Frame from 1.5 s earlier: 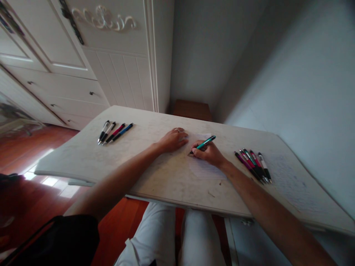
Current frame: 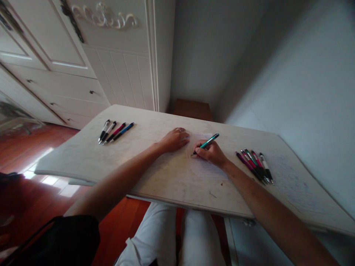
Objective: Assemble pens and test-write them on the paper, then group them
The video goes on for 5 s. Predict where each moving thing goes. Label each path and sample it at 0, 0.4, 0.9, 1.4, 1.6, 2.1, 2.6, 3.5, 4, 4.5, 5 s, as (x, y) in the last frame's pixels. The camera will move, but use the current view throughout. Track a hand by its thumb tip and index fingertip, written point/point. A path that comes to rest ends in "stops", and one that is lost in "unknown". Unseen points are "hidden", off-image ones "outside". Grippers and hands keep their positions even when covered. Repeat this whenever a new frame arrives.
green pen: (206, 144) (203, 146) (204, 147) (203, 147) (208, 141) (220, 134) (220, 136) (209, 138) (218, 136) (216, 134) (234, 144)
right hand: (195, 150)/(195, 152) (193, 155)/(194, 156) (195, 154)/(195, 155) (194, 155)/(194, 156) (198, 145)/(197, 147) (223, 123)/(208, 128) (236, 120)/(215, 136) (221, 123)/(201, 128) (213, 134)/(218, 128) (212, 130)/(215, 129) (235, 146)/(234, 139)

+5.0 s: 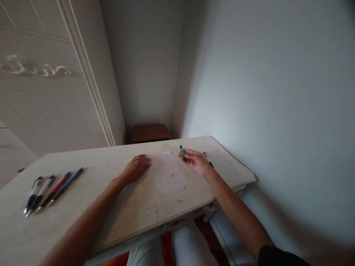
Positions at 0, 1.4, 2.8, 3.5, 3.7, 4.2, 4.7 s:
green pen: (184, 154) (212, 163) stops
left hand: (149, 164)/(150, 161) (149, 164)/(150, 161) (149, 164)/(149, 159) (111, 167)/(116, 163) (75, 193)/(75, 184) (52, 207)/(55, 211) (59, 186)/(61, 185)
right hand: (184, 155)/(183, 151) (213, 164)/(209, 161) (209, 176)/(206, 170) (207, 194)/(206, 192) (208, 195)/(207, 194) stops

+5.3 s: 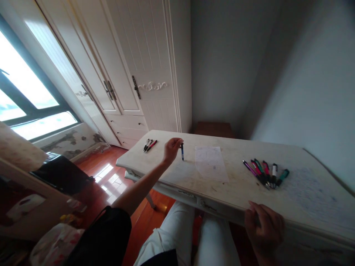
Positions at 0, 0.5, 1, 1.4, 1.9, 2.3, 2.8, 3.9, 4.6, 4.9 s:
blue pen (barrel): (182, 151) (180, 152) (197, 148) (204, 147) (200, 144) (201, 143) (202, 144) (202, 143) (204, 143) (200, 143)
left hand: (181, 140)/(182, 141) (182, 152)/(181, 150) (196, 154)/(197, 153) (198, 149)/(200, 148) (195, 147)/(197, 145) (196, 146)/(196, 143) (195, 144)/(196, 144) (194, 142)/(193, 148) (196, 144)/(195, 145) (193, 140)/(191, 149)
right hand: (250, 207)/(249, 204) (250, 207)/(249, 204) (249, 199)/(246, 196) (218, 150)/(218, 154) (212, 141)/(214, 150) (214, 140)/(215, 151) (213, 141)/(215, 152) (214, 141)/(214, 150) (214, 142)/(213, 145) (212, 144)/(212, 144)

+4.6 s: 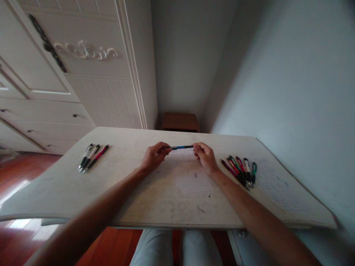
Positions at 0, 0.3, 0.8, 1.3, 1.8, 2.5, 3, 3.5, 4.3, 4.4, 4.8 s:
blue pen (barrel): (182, 148) (178, 148) (176, 145) (176, 149) (176, 150) (179, 153) (179, 153) (180, 154) (176, 156) (176, 156) (180, 150)
small silver pen tip: hidden (195, 147) (199, 145) (204, 149) (204, 149) hidden hidden hidden hidden hidden hidden
left hand: (171, 150)/(169, 149) (168, 144)/(165, 155) (167, 145)/(167, 146) (168, 149)/(168, 147) (170, 150)/(169, 148) (173, 153)/(174, 151) (173, 152)/(174, 152) (171, 153)/(171, 151) (171, 149)/(168, 156) (171, 148)/(167, 157) (175, 153)/(174, 148)
right hand: (194, 145)/(192, 147) (192, 147)/(191, 146) (197, 146)/(197, 144) (206, 150)/(202, 150) (204, 149)/(201, 148) (187, 157)/(183, 155) (188, 156)/(184, 158) (189, 155)/(184, 157) (185, 155)/(182, 156) (185, 156)/(182, 156) (190, 153)/(186, 154)

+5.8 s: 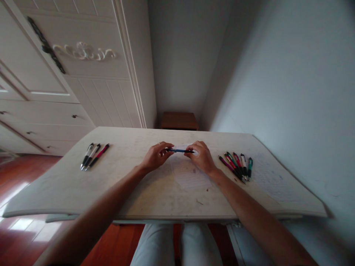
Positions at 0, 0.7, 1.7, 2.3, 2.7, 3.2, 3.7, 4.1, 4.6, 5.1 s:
blue pen (barrel): (178, 151) (178, 149) (178, 152) (178, 152) (177, 153) (175, 153) (172, 150) (171, 151) (171, 152) (172, 155)
black pen grip section: hidden hidden hidden hidden hidden (191, 151) (195, 149) (198, 149) (197, 151) (196, 152)
left hand: (174, 153)/(173, 147) (173, 151)/(172, 144) (171, 149)/(167, 158) (175, 154)/(171, 147) (171, 148)/(167, 158) (171, 148)/(167, 157) (170, 149)/(169, 148) (168, 149)/(168, 149) (168, 153)/(168, 152) (175, 159)/(176, 157)
right hand: (185, 153)/(186, 152) (185, 153)/(184, 152) (185, 152)/(184, 154) (186, 154)/(185, 153) (185, 154)/(185, 154) (187, 153)/(186, 153) (193, 151)/(191, 150) (195, 152)/(193, 151) (195, 154)/(194, 152) (192, 155)/(191, 153)

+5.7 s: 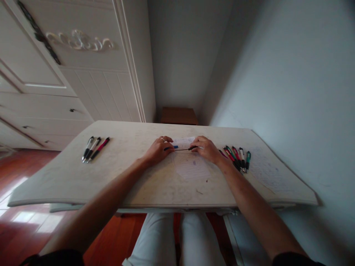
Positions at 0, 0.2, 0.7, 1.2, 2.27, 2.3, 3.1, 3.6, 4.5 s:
black pen grip section: (194, 148) (194, 148) (196, 148) (197, 146) (208, 165) stops
left hand: (174, 149)/(174, 150) (174, 149)/(174, 150) (171, 147)/(171, 149) (170, 146)/(170, 148) (169, 143)/(169, 141) (168, 143)/(169, 141) (167, 141)/(167, 140) (167, 141)/(167, 142) (170, 150)/(170, 148)
right hand: (191, 149)/(188, 149) (192, 149)/(189, 148) (194, 148)/(191, 149) (196, 146)/(193, 146) (210, 131)/(210, 140) (210, 131)/(210, 140) (200, 136)/(198, 141) (202, 135)/(201, 141) (199, 138)/(197, 143)

